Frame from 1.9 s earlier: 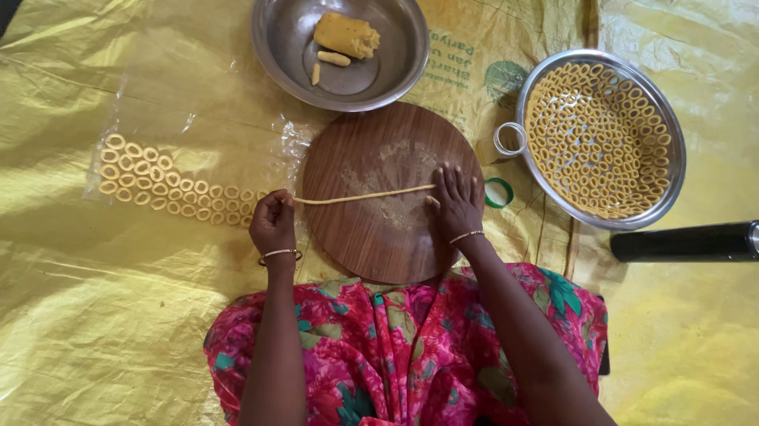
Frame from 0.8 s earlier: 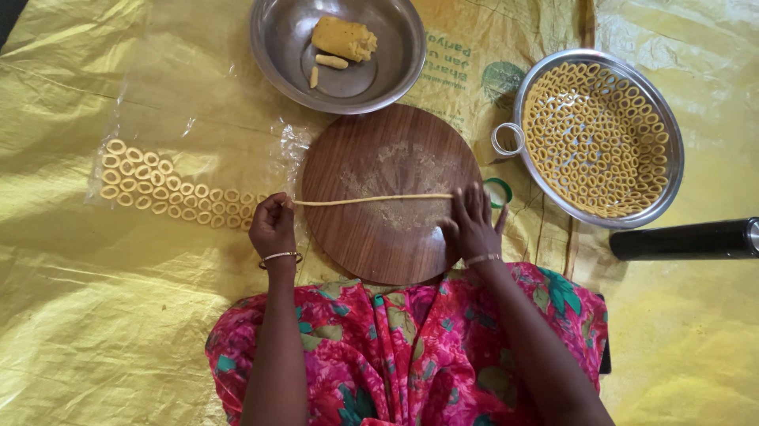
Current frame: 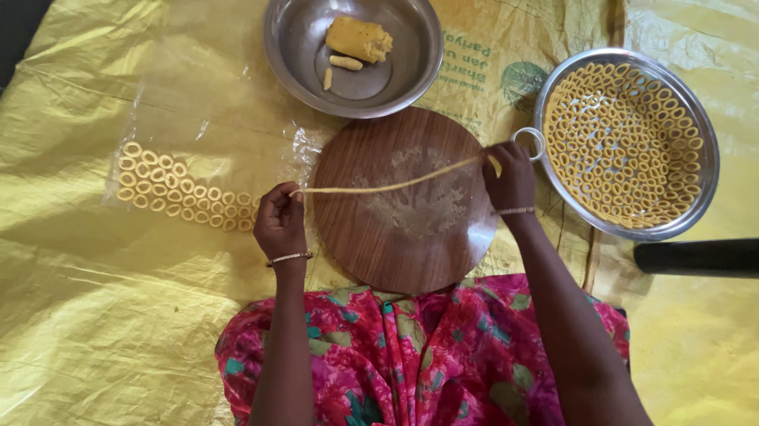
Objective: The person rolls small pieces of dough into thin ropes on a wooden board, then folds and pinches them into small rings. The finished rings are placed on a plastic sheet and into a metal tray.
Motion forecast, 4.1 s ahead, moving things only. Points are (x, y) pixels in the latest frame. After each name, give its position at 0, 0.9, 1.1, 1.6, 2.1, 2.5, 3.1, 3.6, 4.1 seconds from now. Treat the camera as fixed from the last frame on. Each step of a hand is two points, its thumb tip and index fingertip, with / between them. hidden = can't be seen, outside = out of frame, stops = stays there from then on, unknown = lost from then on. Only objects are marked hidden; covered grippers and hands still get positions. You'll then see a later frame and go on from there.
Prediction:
long yellow dough rope: (401, 185) (397, 168) (392, 164) (381, 153) (391, 159) (390, 161) (389, 159) (398, 159) (405, 159)
left hand: (299, 197)/(290, 187) (376, 230)/(375, 213) (382, 227)/(382, 211) (383, 204)/(387, 204) (375, 201)/(380, 200) (370, 193)/(378, 203) (363, 213)/(374, 215) (379, 205)/(380, 199) (386, 203)/(388, 197)
right hand: (485, 161)/(485, 155) (386, 218)/(380, 204) (395, 223)/(392, 208) (412, 218)/(408, 210) (409, 205)/(399, 194) (402, 206)/(399, 194) (404, 212)/(399, 204) (408, 211)/(403, 202) (407, 211)/(405, 202)

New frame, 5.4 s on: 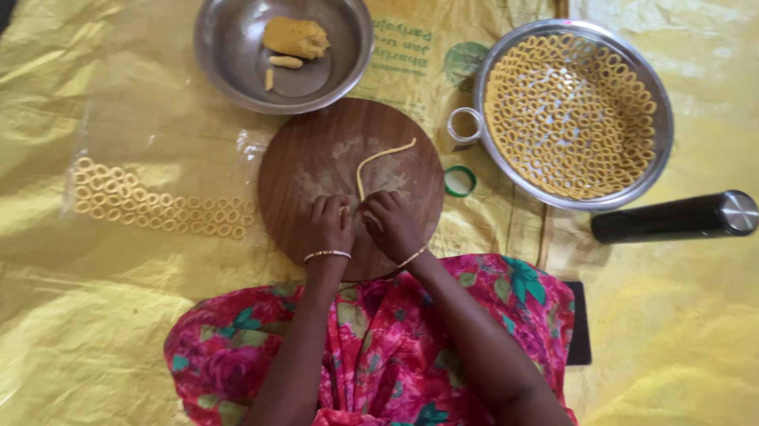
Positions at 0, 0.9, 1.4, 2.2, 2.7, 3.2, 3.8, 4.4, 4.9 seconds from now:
long yellow dough rope: (370, 160) (372, 158) (372, 158) (362, 171) (372, 167) (382, 160) (394, 163) stops
small dough ring: (344, 209) (369, 205) (372, 208) (322, 210) (322, 213) (317, 211) stops
left hand: (345, 209)/(345, 203) (360, 199)/(367, 198) (365, 205)/(363, 196) (311, 204)/(313, 203) (324, 212)/(331, 216) (373, 198)/(373, 195) (380, 189)/(385, 187) (386, 206)/(381, 200) (376, 205)/(371, 198)
right hand: (365, 222)/(360, 210) (380, 201)/(380, 194) (381, 202)/(380, 193) (370, 236)/(358, 223) (368, 234)/(363, 226) (403, 214)/(401, 208) (398, 198)/(397, 190) (394, 205)/(390, 191) (386, 211)/(385, 196)

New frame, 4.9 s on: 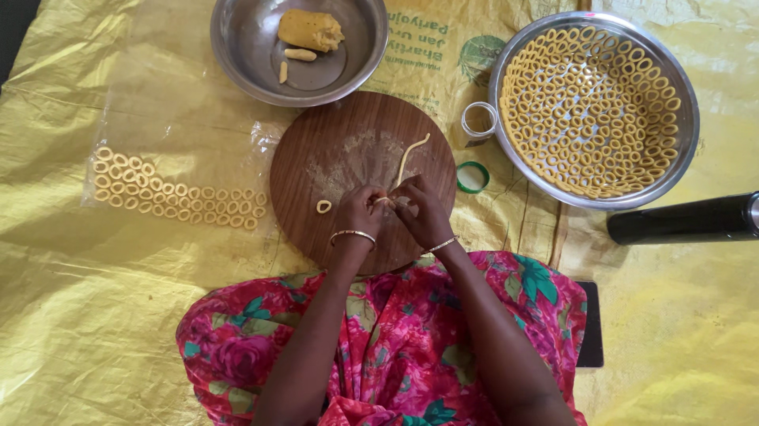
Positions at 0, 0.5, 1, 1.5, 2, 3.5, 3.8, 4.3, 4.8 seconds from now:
long yellow dough rope: (404, 159) (406, 174) (402, 171) (402, 171) (402, 171) (400, 173) (399, 171) (397, 175) (414, 176)
small dough ring: (384, 201) (377, 198) (395, 197) (394, 199) (390, 200) (351, 195) stops
left hand: (384, 201)/(380, 194) (373, 192)/(371, 187) (389, 193)/(390, 189) (390, 196)/(391, 193) (382, 194)/(381, 183) (355, 194)/(347, 182) (349, 193)/(345, 184) (380, 187)/(391, 191) (393, 183)/(398, 181)
right hand: (393, 207)/(393, 193) (392, 220)/(388, 210) (403, 194)/(401, 186) (401, 197)/(402, 185) (408, 189)/(402, 184) (381, 232)/(376, 223) (378, 226)/(373, 216) (394, 209)/(395, 203) (410, 192)/(411, 186)

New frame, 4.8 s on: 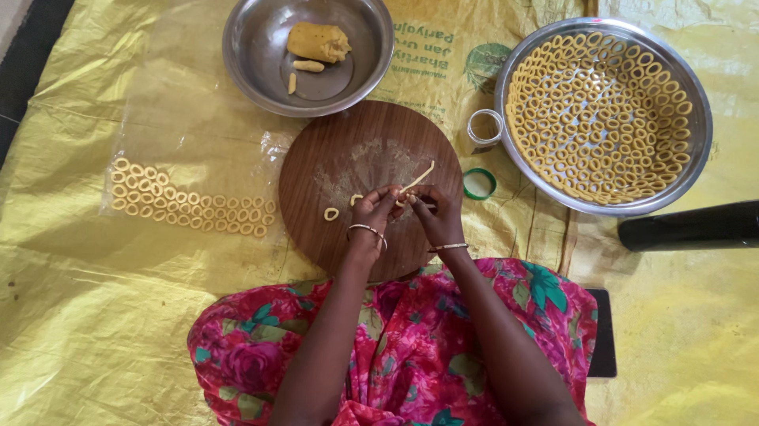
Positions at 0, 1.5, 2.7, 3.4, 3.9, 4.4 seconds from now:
long yellow dough rope: (415, 182) (415, 203) (408, 202) (409, 194) (409, 203) hidden
small dough ring: hidden (389, 203) (362, 190) (346, 184) stops
left hand: (395, 190)/(399, 188) (391, 194)/(392, 186) (364, 183)/(366, 181) (376, 207)/(390, 213) (396, 189)/(399, 186) (401, 191)/(406, 187)
right hand: (412, 199)/(412, 193) (411, 208)/(404, 198) (402, 223)/(393, 208) (394, 221)/(394, 208) (426, 199)/(423, 195) (416, 202)/(418, 197)

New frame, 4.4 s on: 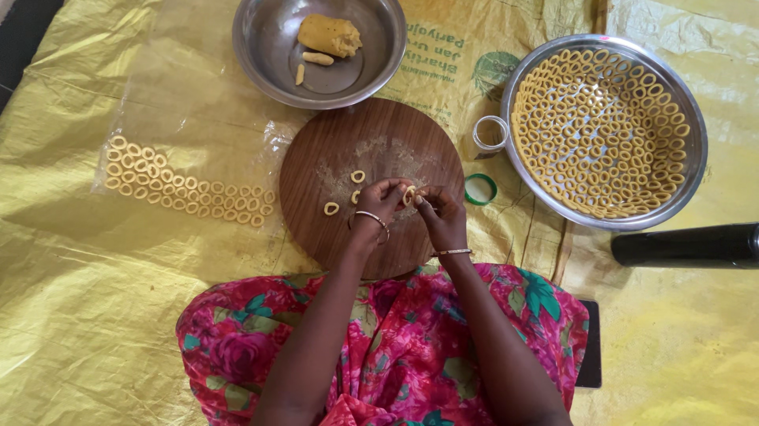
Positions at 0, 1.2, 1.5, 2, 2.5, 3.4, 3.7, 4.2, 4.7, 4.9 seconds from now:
small dough ring: (409, 195) (386, 188) (391, 192) (400, 197) (402, 200) (378, 179) (387, 168) stops
left hand: (403, 187)/(408, 184) (382, 179)/(381, 177) (384, 183)/(385, 181) (397, 187)/(398, 186) (393, 184)/(399, 187) (381, 181)/(378, 171) (374, 190)/(374, 184) (372, 206)/(390, 214) (391, 195)/(386, 185) (393, 192)/(386, 185)
right hand: (419, 199)/(420, 194) (416, 199)/(414, 185) (404, 200)/(402, 189) (410, 194)/(412, 185) (414, 196)/(413, 185) (390, 228)/(385, 208) (393, 226)/(390, 212) (395, 210)/(397, 202) (423, 195)/(420, 189) (423, 197)/(419, 193)

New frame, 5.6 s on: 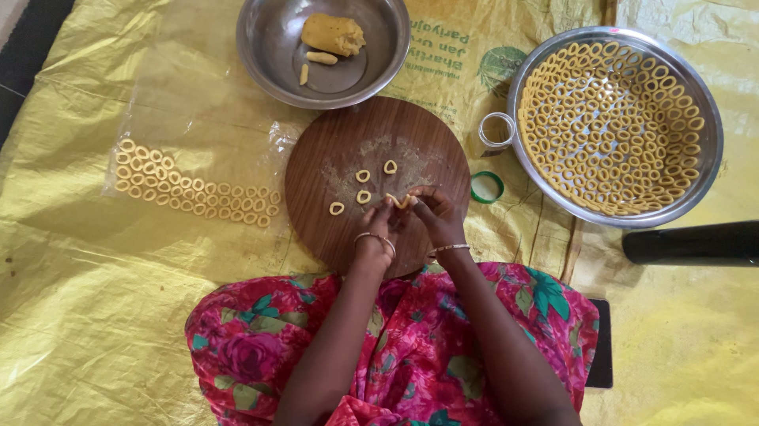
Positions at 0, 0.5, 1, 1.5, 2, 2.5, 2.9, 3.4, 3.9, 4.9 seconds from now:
small dough ring: (400, 204) (402, 197) (402, 197) (403, 199) (403, 201) (404, 202) (405, 205) (396, 193) (395, 194) (339, 185)
left hand: (387, 199)/(394, 201) (390, 185)/(391, 183) (396, 188)/(401, 186) (398, 193)/(400, 191) (400, 192)/(398, 188) (400, 194)/(399, 190) (403, 203)/(400, 200) (388, 189)/(390, 185) (383, 189)/(389, 185) (335, 179)/(333, 175)
right hand: (415, 201)/(415, 193) (415, 196)/(412, 191) (411, 200)/(415, 191) (413, 197)/(414, 189) (409, 198)/(411, 194) (414, 198)/(414, 194) (410, 200)/(411, 194) (422, 195)/(415, 190) (417, 198)/(410, 191) (449, 225)/(447, 222)

